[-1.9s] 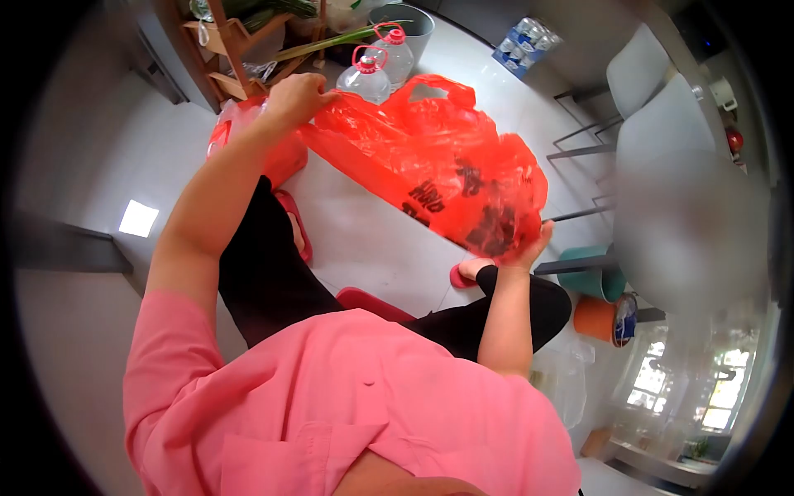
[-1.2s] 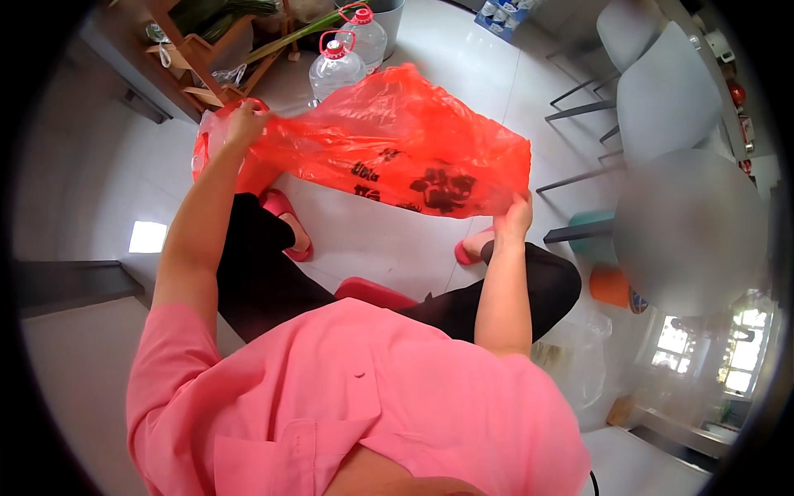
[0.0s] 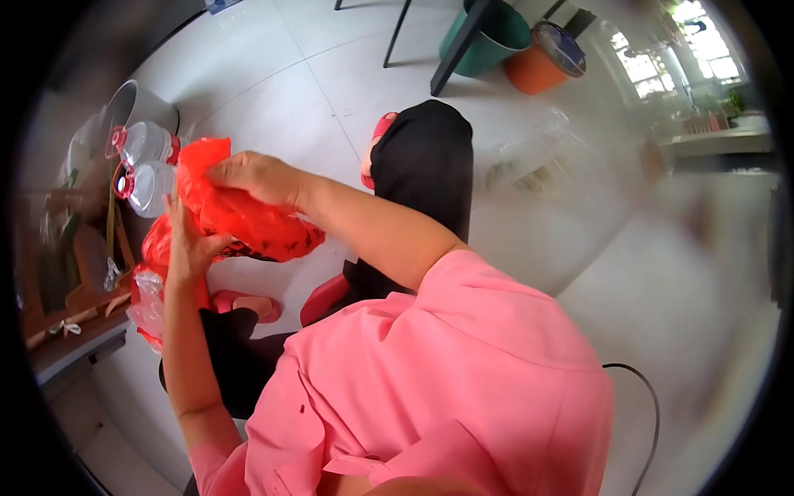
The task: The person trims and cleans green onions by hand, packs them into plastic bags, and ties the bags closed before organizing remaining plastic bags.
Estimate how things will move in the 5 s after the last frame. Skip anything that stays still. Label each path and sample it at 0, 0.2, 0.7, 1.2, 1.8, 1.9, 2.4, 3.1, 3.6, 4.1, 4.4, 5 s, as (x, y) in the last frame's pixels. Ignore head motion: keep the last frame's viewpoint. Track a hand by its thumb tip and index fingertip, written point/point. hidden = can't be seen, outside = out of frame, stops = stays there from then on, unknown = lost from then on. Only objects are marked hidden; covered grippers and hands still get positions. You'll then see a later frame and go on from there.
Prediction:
red plastic bag with black print: (233, 211) (253, 178) (220, 165) (196, 173) (158, 237) (160, 249) (165, 233) (251, 257) (208, 276) (172, 250) (195, 302) (188, 257)
left hand: (231, 232)/(193, 181) (223, 187)/(218, 172) (201, 176)/(189, 150) (197, 188)/(182, 177) (113, 251)/(113, 229) (111, 261)/(111, 240) (83, 302)/(77, 280) (228, 358)/(237, 342) (186, 298)/(177, 274) (151, 279)/(150, 271) (186, 292)/(193, 286) (174, 268)/(175, 256)
right hand: (215, 161)/(204, 180) (257, 112)/(235, 123) (244, 203)/(237, 186) (222, 220)/(226, 118) (237, 250)/(223, 240) (235, 259)/(219, 251) (248, 192)/(246, 179) (281, 166)/(279, 162) (249, 285)/(239, 271) (220, 239)/(189, 218) (206, 316)/(155, 283) (219, 271)/(210, 258)

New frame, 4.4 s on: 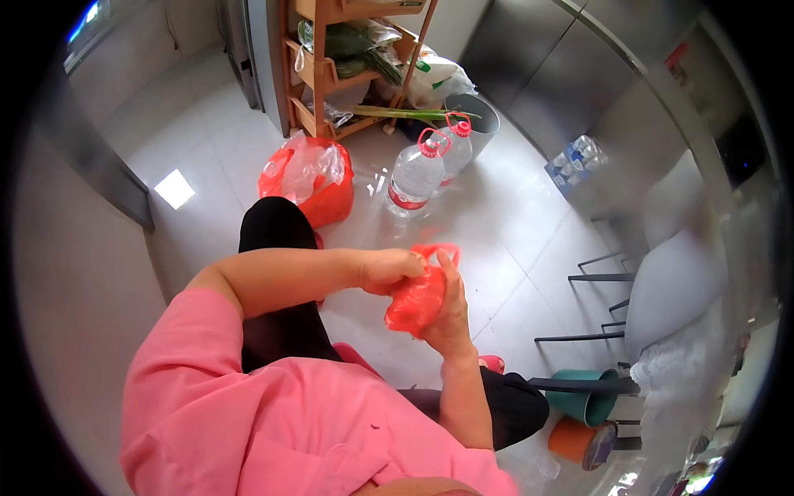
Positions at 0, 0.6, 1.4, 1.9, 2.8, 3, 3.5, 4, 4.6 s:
red plastic bag with black print: (419, 295) (424, 263) (450, 256) (427, 225) (400, 184) (402, 187) (413, 233) (320, 171) hidden
red plastic bag stuffed with clear bags: (306, 180) (306, 180) (306, 180) (306, 180) (306, 180) (306, 180) (306, 180) (297, 170) (329, 196)
left hand: (424, 284)/(432, 293) (417, 252)/(423, 248) (444, 267)/(451, 268) (411, 268)/(419, 265) (398, 230)/(404, 227) (396, 236)/(402, 234) (300, 139)/(292, 136) (289, 165)/(287, 164) (289, 180)/(301, 175)
right hand: (403, 302)/(438, 259) (414, 293)/(419, 280) (480, 259)/(447, 241) (445, 223)/(421, 211) (400, 188)/(408, 174) (410, 191)/(412, 183) (419, 228)/(422, 220) (327, 172)/(329, 159) (303, 235)/(298, 235)

